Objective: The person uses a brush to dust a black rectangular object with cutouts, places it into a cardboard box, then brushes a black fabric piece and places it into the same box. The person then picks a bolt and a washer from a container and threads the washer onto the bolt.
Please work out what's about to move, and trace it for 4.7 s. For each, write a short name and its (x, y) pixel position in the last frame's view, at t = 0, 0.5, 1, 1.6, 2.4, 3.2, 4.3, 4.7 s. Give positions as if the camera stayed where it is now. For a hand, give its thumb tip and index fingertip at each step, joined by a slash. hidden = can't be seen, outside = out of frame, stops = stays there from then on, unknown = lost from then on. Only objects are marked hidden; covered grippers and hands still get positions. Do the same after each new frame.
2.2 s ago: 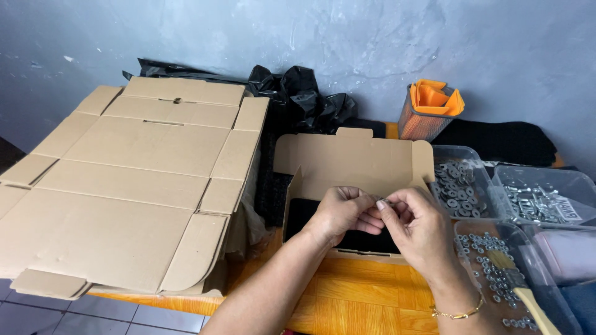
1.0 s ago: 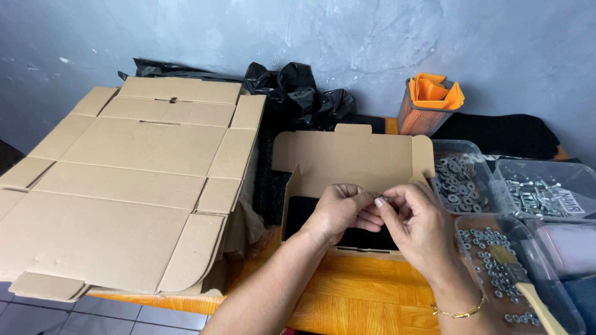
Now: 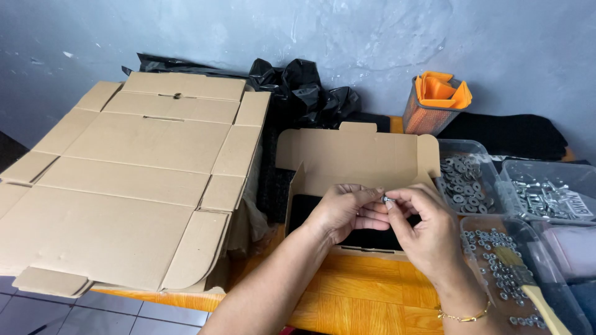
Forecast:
silver bolt with washer and nut: (385, 198) (385, 196) (387, 196) (386, 195) (385, 197) (402, 192) hidden hidden
left hand: (385, 190)/(384, 201) (387, 190)/(385, 200) (385, 194)/(388, 202) (385, 192)/(386, 197) (388, 189)/(387, 197) (376, 178)/(376, 186) (351, 221)/(357, 220) (351, 228)/(356, 222)
right hand: (392, 199)/(390, 193) (391, 195)/(393, 193) (391, 200)/(394, 198) (392, 195)/(394, 192) (389, 197)/(392, 192) (399, 194)/(402, 190) (382, 224)/(373, 217) (380, 226)/(370, 222)

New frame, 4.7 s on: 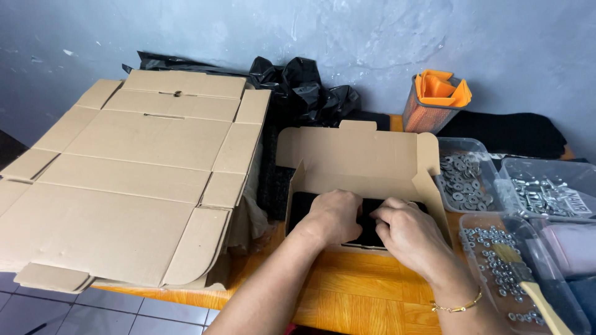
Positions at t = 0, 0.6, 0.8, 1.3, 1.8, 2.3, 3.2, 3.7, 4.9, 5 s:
left hand: (352, 226)/(356, 221) (349, 213)/(353, 211) (348, 217)/(346, 214) (356, 208)/(349, 198) (351, 164)/(348, 158) (354, 159)/(351, 171) (373, 175)/(362, 185) stops
right hand: (380, 224)/(371, 221) (378, 224)/(372, 218) (378, 224)/(372, 216) (379, 222)/(373, 211) (381, 207)/(372, 202) (417, 245)/(415, 228) (520, 167)/(520, 179) (530, 183)/(544, 185) (523, 206)/(534, 205) (523, 201)/(536, 204)

